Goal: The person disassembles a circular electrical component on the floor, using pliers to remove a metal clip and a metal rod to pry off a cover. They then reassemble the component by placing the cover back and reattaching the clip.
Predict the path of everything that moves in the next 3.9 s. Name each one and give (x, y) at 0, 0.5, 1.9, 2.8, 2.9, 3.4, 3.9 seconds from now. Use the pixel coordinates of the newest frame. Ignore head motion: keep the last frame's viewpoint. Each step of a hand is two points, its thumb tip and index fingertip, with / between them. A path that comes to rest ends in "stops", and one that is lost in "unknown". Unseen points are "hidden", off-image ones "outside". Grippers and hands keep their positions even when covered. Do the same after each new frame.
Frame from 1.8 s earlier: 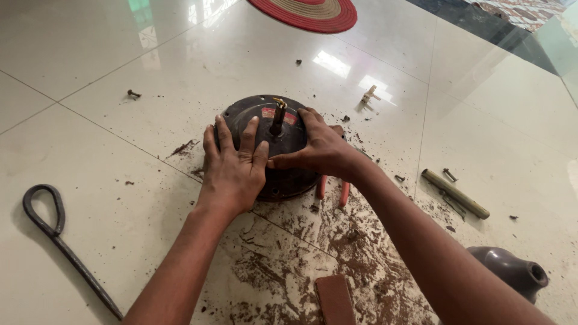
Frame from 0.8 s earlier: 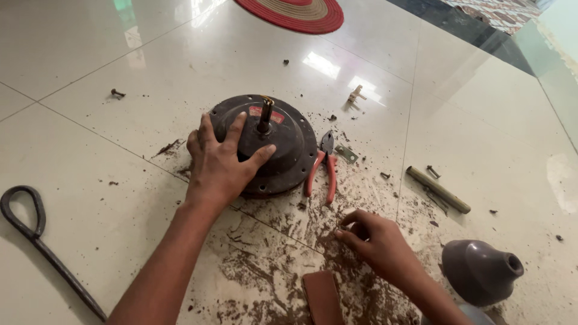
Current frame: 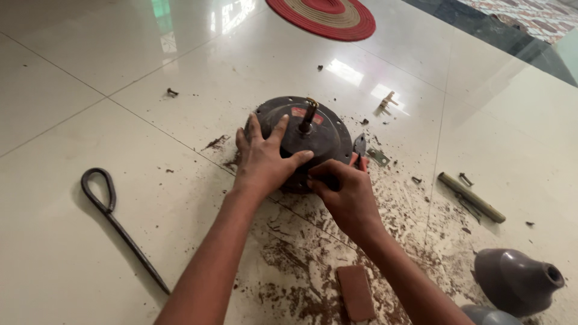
left hand: (312, 157)/(283, 114) (311, 157)/(283, 115) (308, 162)/(259, 120) stops
right hand: (311, 182)/(312, 173) (307, 185)/(306, 176) (302, 188)/(299, 182) (299, 185)/(302, 181) (300, 185)/(304, 181) (297, 186)/(300, 178) (300, 188)/(307, 178)

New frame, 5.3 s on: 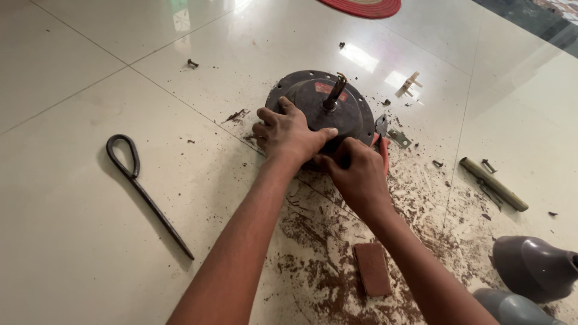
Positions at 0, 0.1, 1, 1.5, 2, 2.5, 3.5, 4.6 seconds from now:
left hand: (331, 139)/(278, 99) (332, 139)/(279, 100) (348, 131)/(326, 87) (348, 135)/(328, 92) (350, 135)/(324, 91) (352, 132)/(326, 90) stops
right hand: (323, 161)/(339, 161) (326, 162)/(334, 156) (335, 169)/(328, 162) (368, 169)/(383, 175) (344, 175)/(342, 168) (337, 167)/(335, 163) (331, 162)/(331, 163) (335, 167)/(341, 163)

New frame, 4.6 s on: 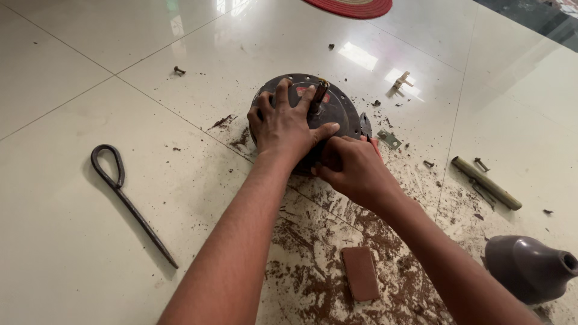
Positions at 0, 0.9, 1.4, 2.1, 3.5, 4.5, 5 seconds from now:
metal rod with loop handle: (125, 200) (125, 200) (125, 200) (125, 200) (326, 256) (403, 109) (415, 107)
left hand: (338, 131)/(312, 88) (337, 128)/(310, 87) (336, 129)/(311, 89) (339, 124)/(311, 84) (337, 130)/(310, 84) (334, 145)/(312, 87) (334, 140)/(308, 88)
right hand: (320, 170)/(327, 165) (326, 167)/(310, 155) (329, 167)/(314, 162) (298, 191)/(305, 181) (309, 232)/(305, 231) (425, 91)/(434, 63) (488, 48)/(470, 86)

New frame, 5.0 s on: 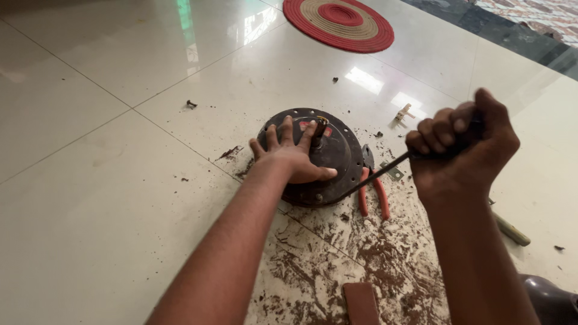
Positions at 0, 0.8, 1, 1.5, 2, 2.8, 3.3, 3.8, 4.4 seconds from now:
metal rod with loop handle: (411, 153) (393, 143) (392, 144) (380, 147) (381, 155) (381, 162) (374, 160) (387, 169) (460, 218)
left hand: (335, 174)/(310, 123) (336, 163)/(314, 120) (336, 163)/(314, 120) (337, 165)/(315, 120) (338, 167)/(315, 121) (343, 167)/(298, 113) stops
right hand: (483, 96)/(467, 131) (461, 88)/(450, 125) (459, 87)/(447, 124) (439, 81)/(434, 129) (446, 98)/(439, 134) (450, 98)/(438, 143) (433, 96)/(422, 124) (459, 113)/(457, 151) (502, 143)/(507, 172)

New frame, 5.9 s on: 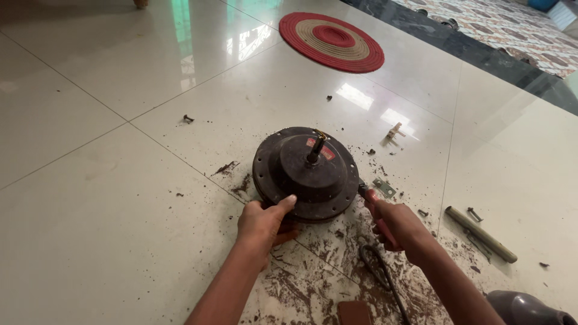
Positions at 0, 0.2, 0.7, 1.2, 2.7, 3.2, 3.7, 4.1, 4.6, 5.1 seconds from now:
red-handled pliers: (375, 206) (375, 194) (351, 161) (350, 168) (338, 152) (349, 164) (352, 171) (383, 194) (386, 217) (386, 217)
left hand: (294, 198)/(277, 210) (295, 201)/(284, 213) (281, 190)/(272, 207) (281, 188)/(263, 199) (286, 192)/(274, 202) (284, 190)/(266, 199) (285, 191)/(273, 203) (285, 193)/(272, 200) (280, 188)/(274, 199) (265, 177)/(282, 204)
right hand: (375, 200)/(380, 226) (381, 202)/(376, 219) (358, 166)/(351, 175) (355, 170)/(349, 174) (352, 136)/(344, 146) (360, 151)/(353, 161) (364, 157)/(355, 165) (391, 188)/(385, 204) (283, 204)/(283, 188) (287, 201)/(283, 195)

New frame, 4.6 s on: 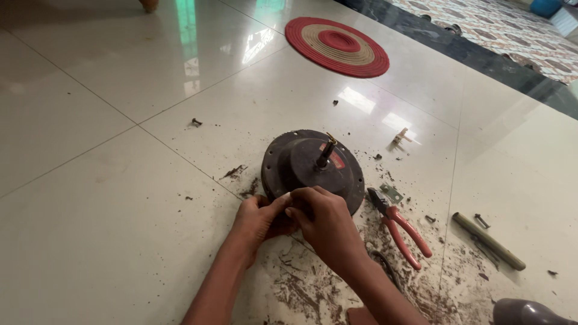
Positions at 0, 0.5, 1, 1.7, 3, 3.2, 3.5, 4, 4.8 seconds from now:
left hand: (288, 193)/(281, 204) (272, 182)/(289, 209) (274, 183)/(284, 205) (273, 180)/(285, 203) stops
right hand: (291, 209)/(291, 194) (295, 206)/(291, 200) (292, 203)/(297, 206) (294, 201)/(290, 198) (285, 197)/(303, 204) (294, 186)/(304, 193) (294, 197)/(294, 196) (297, 198)/(288, 198) (296, 197)/(290, 194)

